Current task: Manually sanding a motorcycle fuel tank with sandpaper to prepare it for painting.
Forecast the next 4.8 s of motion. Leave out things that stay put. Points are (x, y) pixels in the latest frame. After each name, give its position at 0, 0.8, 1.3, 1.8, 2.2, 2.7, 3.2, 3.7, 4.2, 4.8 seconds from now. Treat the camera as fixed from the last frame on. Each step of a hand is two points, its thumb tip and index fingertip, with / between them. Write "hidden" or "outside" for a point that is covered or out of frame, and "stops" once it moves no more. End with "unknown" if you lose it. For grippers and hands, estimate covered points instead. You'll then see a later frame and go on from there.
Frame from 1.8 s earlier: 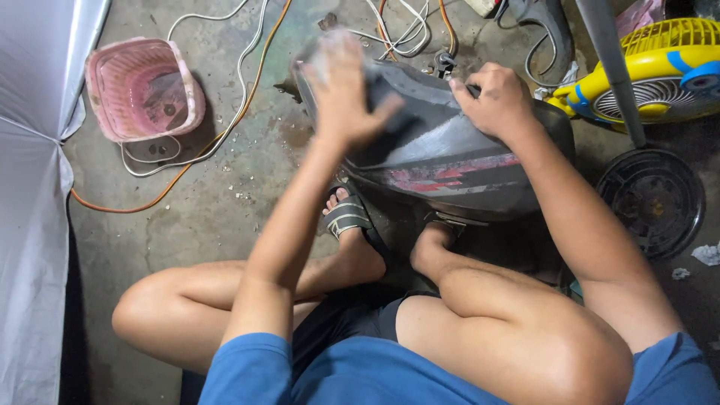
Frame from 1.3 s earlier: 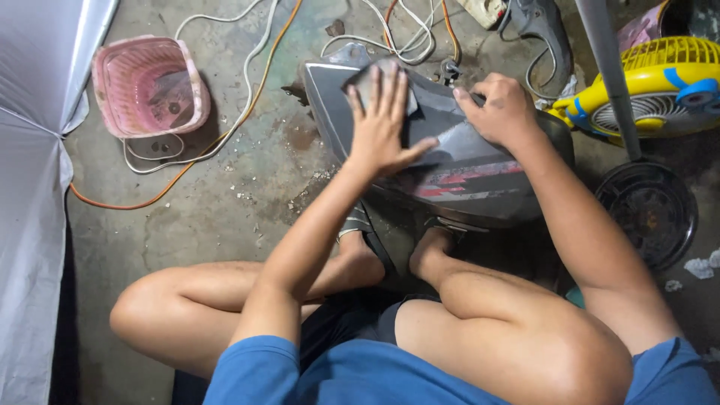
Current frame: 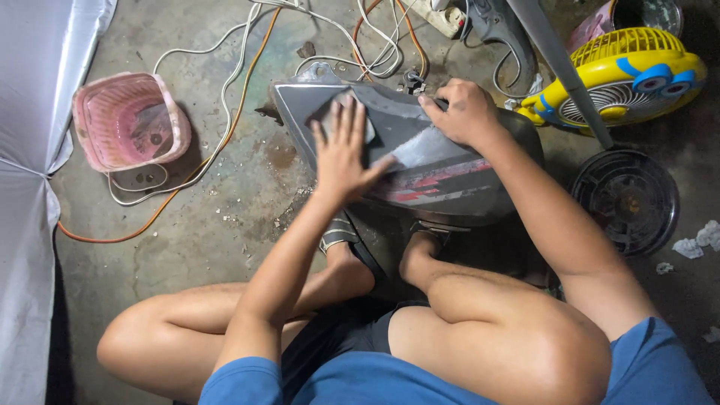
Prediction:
grey sandpaper sheet: (343, 118) (332, 120) (333, 115) (378, 160) (372, 156) (373, 162) (374, 165) (353, 147) (353, 155) (363, 150)
left hand: (397, 159)/(361, 104) (380, 149)/(335, 104) (386, 146)/(344, 98) (428, 205)/(395, 147) (418, 196)/(384, 142) (425, 208)/(389, 150) (423, 205)/(388, 154) (396, 180)/(367, 138) (395, 180)/(364, 142) (409, 180)/(377, 132)
right hand: (423, 97)/(440, 107) (421, 98)/(437, 105) (419, 100)/(436, 104) (422, 97)/(434, 101) (421, 97)/(435, 99) (421, 99)/(436, 103) (422, 94)/(437, 98) (430, 73)/(446, 75) (427, 83)/(440, 89) (429, 80)/(440, 81)

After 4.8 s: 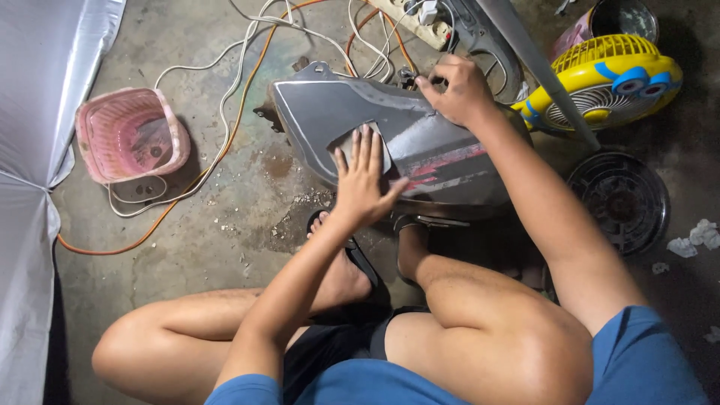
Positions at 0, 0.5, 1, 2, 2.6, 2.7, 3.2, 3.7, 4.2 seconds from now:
grey sandpaper sheet: (360, 151) (307, 98) (333, 111) (307, 99) (343, 134) (316, 105) (325, 111) (344, 135) (319, 116)
left hand: (406, 178)/(373, 133) (356, 113)/(313, 78) (386, 137)/(341, 90) (362, 116)/(310, 80) (393, 170)/(360, 118) (366, 121)/(323, 82) (383, 140)/(334, 91) (394, 168)/(356, 115) (375, 136)/(323, 96)
right hand: (422, 81)/(433, 82) (423, 83)/(436, 84) (423, 81)/(436, 83) (426, 85)/(440, 88) stops

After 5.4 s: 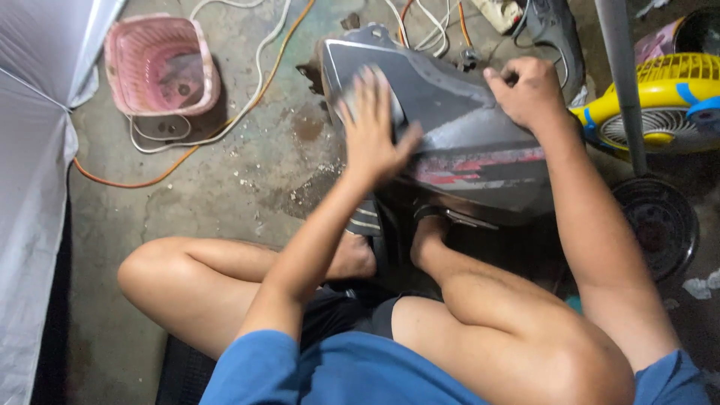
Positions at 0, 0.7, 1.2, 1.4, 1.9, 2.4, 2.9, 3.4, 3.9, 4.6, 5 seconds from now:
grey sandpaper sheet: (369, 97) (354, 91) (355, 72) (387, 122) (360, 77) (384, 76) (442, 141) (422, 99) (427, 89) (437, 94) (442, 110)
left hand: (420, 126)/(381, 78) (401, 117)/(368, 73) (407, 99)/(366, 53) (430, 161)/(407, 106) (412, 106)/(375, 56) (433, 116)/(400, 59) (480, 205)/(471, 134) (459, 146)/(444, 87) (473, 142)/(448, 73) (483, 146)/(462, 80) (489, 160)/(465, 93)
right hand: (491, 73)/(505, 79) (492, 80)/(506, 84) (496, 75)/(509, 80) (491, 78)/(506, 86) (491, 75)/(505, 81) (492, 74)/(506, 79) (487, 79)/(504, 89) (489, 80)/(506, 93) (508, 56)/(503, 89) (514, 56)/(501, 93) (507, 58)/(501, 91)

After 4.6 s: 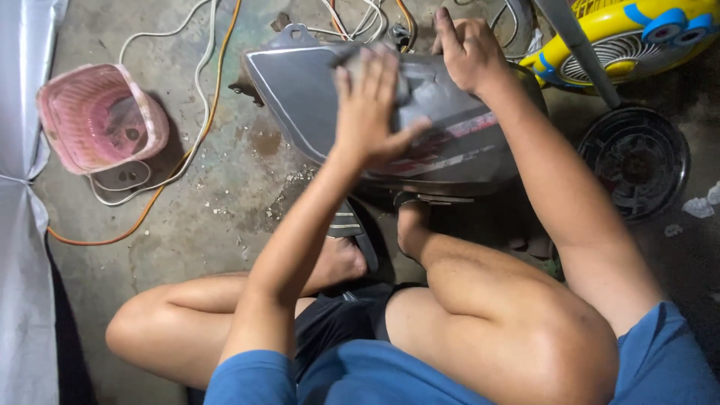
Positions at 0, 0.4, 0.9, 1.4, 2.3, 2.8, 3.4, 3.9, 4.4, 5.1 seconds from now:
grey sandpaper sheet: (370, 74) (379, 90) (387, 127) (302, 70) (287, 64) (270, 33) (352, 118) (359, 128) (347, 118) (322, 87)
left hand: (430, 118)/(393, 54) (439, 131)/(398, 67) (436, 180)/(413, 111) (358, 98)/(311, 52) (344, 93)/(300, 43) (332, 59)/(291, 13) (401, 174)/(377, 107) (402, 177)/(385, 118) (397, 163)/(368, 103) (381, 121)/(336, 66)
right hand: (437, 15)/(440, 57) (432, 19)/(440, 54) (432, 21)/(442, 57) (432, 18)/(444, 49) (432, 24)/(442, 51) (434, 20)/(445, 48) (434, 24)/(451, 57) (431, 31)/(452, 58) stops

